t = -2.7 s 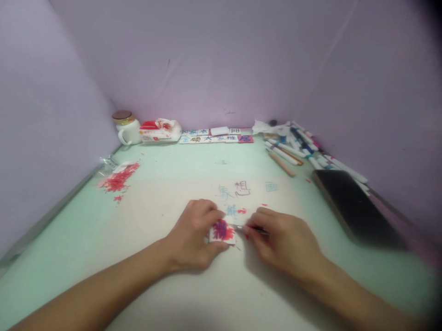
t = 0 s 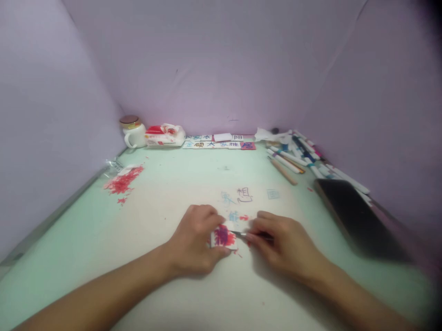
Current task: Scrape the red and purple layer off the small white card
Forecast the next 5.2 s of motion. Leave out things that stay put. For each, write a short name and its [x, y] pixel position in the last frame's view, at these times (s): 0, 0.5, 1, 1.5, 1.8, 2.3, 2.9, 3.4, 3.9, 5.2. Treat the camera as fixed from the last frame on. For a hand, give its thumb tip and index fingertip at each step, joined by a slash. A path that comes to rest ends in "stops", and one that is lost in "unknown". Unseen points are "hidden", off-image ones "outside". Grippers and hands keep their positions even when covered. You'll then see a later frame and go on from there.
left hand: [226, 248]/[226, 227] [228, 248]/[226, 229] [226, 247]/[225, 228] [227, 248]/[225, 230] [231, 248]/[226, 228] [233, 253]/[228, 223] [227, 247]/[228, 228] [228, 248]/[228, 227] [224, 246]/[231, 226] [217, 247]/[233, 228]
right hand: [250, 234]/[259, 245] [251, 234]/[255, 243] [250, 234]/[257, 246] [251, 235]/[257, 245] [254, 238]/[257, 247] [247, 232]/[249, 240] [250, 233]/[254, 244] [253, 237]/[257, 247] [251, 230]/[252, 238] [255, 232]/[255, 239]

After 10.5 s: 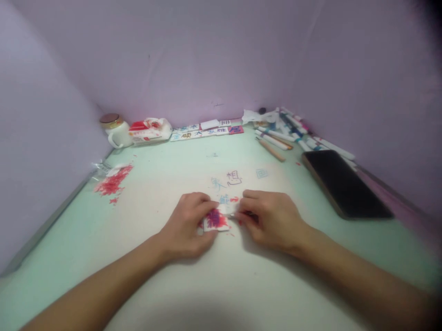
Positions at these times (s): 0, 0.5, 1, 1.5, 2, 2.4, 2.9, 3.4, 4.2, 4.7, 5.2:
small white card with red and purple coloring: [216, 220] [216, 220] [215, 220] [216, 221] [216, 221] [216, 222] [216, 224] [211, 213] [214, 216] [213, 214] [211, 212]
metal craft knife: [242, 217] [242, 219] [242, 215] [243, 217] [243, 215] [242, 216] [243, 220] [234, 200] stops
left hand: [211, 228]/[221, 208] [211, 228]/[220, 209] [210, 228]/[220, 208] [209, 228]/[219, 207] [212, 229]/[219, 209] [213, 228]/[218, 208] [213, 231]/[219, 211] [212, 220]/[212, 205] [212, 230]/[209, 206] [217, 231]/[210, 209] [215, 223]/[210, 210]
right hand: [242, 215]/[245, 222] [243, 215]/[246, 222] [241, 214]/[246, 219] [242, 215]/[250, 222] [241, 212]/[246, 219] [241, 215]/[248, 224] [243, 218]/[251, 227] [244, 202]/[232, 198] [250, 205]/[232, 194] [242, 204]/[230, 195] [239, 204]/[235, 204]

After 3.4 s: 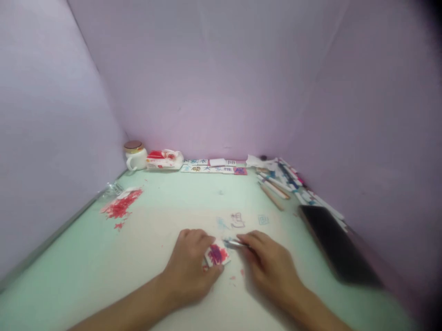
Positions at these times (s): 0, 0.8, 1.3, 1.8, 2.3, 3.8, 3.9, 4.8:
small white card with red and purple coloring: [217, 255] [217, 257] [218, 256] [216, 253] [217, 253] [211, 267] [212, 267] [213, 257]
metal craft knife: [240, 244] [237, 249] [236, 248] [237, 245] [243, 241] [250, 263] [248, 264] [242, 248]
left hand: [217, 263]/[218, 246] [214, 273]/[214, 246] [220, 276]/[215, 250] [220, 267]/[215, 251] [219, 265]/[216, 248] [213, 277]/[214, 251] [213, 277]/[215, 252] [219, 269]/[215, 243]
right hand: [249, 248]/[238, 241] [254, 252]/[238, 237] [247, 249]/[236, 238] [244, 249]/[240, 248] [245, 245]/[246, 248] [254, 267]/[245, 264] [251, 269]/[241, 265] [242, 246]/[240, 251]

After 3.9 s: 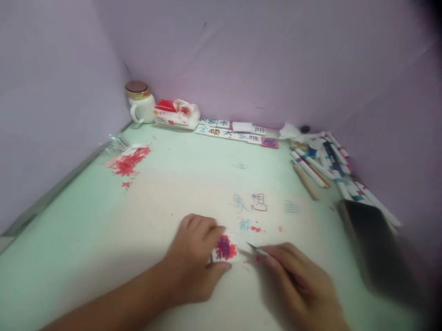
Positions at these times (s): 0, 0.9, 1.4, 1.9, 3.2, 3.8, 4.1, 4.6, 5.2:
small white card with red and purple coloring: [224, 248] [226, 237] [230, 238] stops
metal craft knife: [267, 255] [262, 235] [259, 243] [258, 240] [259, 244] [257, 242] [256, 243] [259, 243] [260, 245]
left hand: [225, 258]/[230, 234] [232, 250]/[230, 223] [231, 249]/[233, 222] [227, 246]/[233, 223] [229, 242]/[236, 224] stops
right hand: [270, 261]/[259, 254] [263, 235]/[258, 237] [258, 238]/[253, 244] [259, 238]/[255, 239] [258, 240]/[262, 250] [257, 238]/[258, 246] [257, 238]/[255, 244] [256, 240]/[263, 252] [257, 240]/[264, 254]

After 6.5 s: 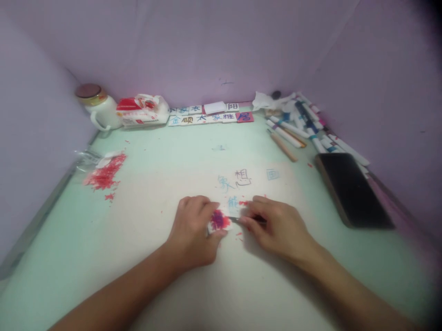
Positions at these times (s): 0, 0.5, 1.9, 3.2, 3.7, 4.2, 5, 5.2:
small white card with red and purple coloring: [219, 221] [219, 224] [222, 229] [222, 229] [221, 227] stops
left hand: [221, 227]/[220, 210] [223, 227]/[219, 212] [219, 240]/[220, 215] [219, 242]/[224, 212] [222, 237]/[225, 212] [219, 233]/[229, 214] stops
right hand: [244, 216]/[250, 225] [243, 220]/[251, 228] [242, 218]/[242, 221] [244, 218]/[246, 223] [245, 216]/[247, 220] [244, 219]/[248, 224] [245, 220]/[250, 226] [249, 214]/[253, 219]

